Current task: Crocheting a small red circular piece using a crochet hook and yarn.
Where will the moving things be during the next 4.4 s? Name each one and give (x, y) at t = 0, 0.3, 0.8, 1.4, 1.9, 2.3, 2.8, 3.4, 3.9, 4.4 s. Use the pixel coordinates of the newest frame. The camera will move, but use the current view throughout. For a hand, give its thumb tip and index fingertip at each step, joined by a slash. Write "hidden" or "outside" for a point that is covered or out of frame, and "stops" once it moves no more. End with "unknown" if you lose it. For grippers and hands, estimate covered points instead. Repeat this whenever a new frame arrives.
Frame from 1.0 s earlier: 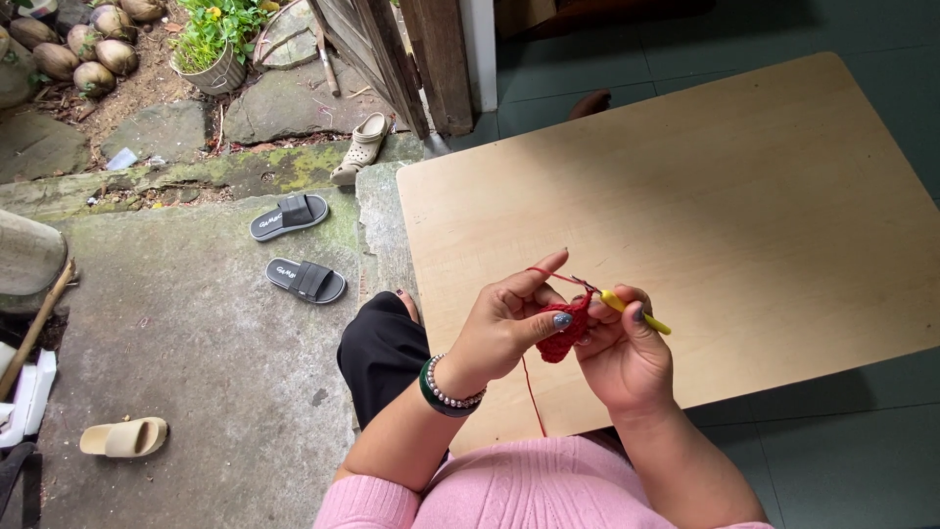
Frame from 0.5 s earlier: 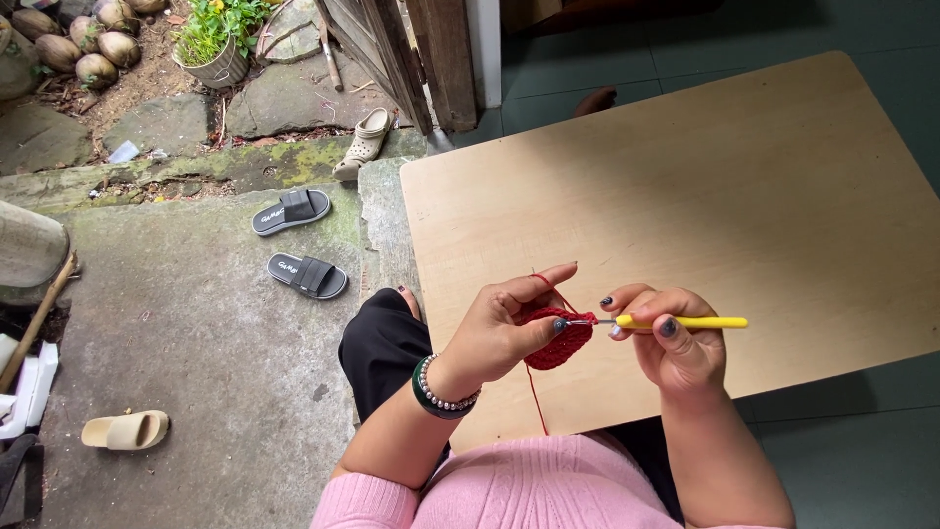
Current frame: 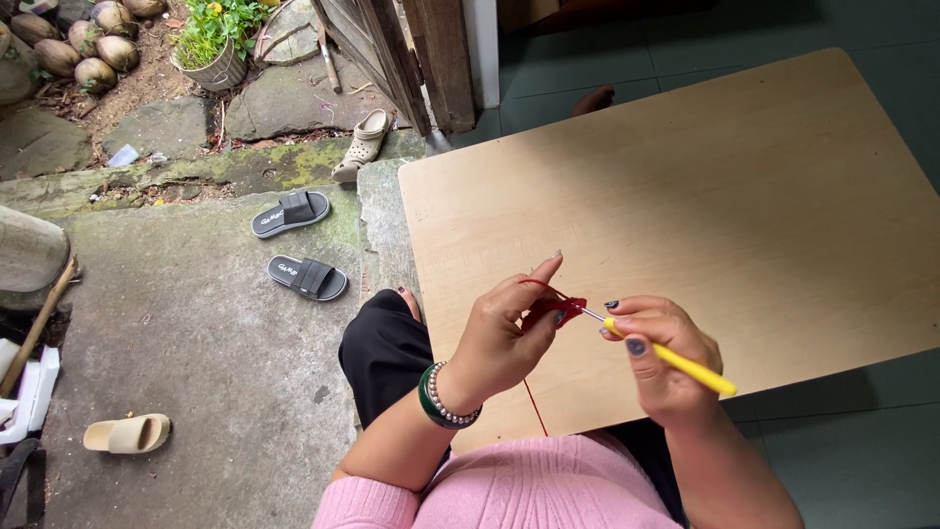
yellow-handled crochet hook: (651, 348) (606, 356) (628, 366) (624, 315) (624, 299) (619, 303) (643, 312) (665, 341) (662, 333) (630, 324)
red crocheted piece with yarn: (554, 312) (566, 322) (538, 318) (560, 320) (551, 308) (552, 305) (553, 324) (549, 339) (551, 340) (557, 323)
left hand: (556, 312)/(563, 263) (566, 317)/(555, 254) (536, 315)/(526, 322) (565, 319)/(571, 274) (569, 305)/(563, 263) (560, 296)/(558, 259) (558, 306)/(547, 255) (562, 327)/(570, 275) (562, 335)/(577, 289) (562, 313)/(564, 270)
right hand: (628, 338)/(617, 330) (589, 362)/(586, 341) (615, 376)/(603, 359) (632, 308)/(611, 304) (627, 289)/(608, 280) (621, 293)/(607, 285) (648, 313)/(628, 300) (654, 349)/(635, 340) (662, 336)/(636, 335) (632, 323)/(614, 313)

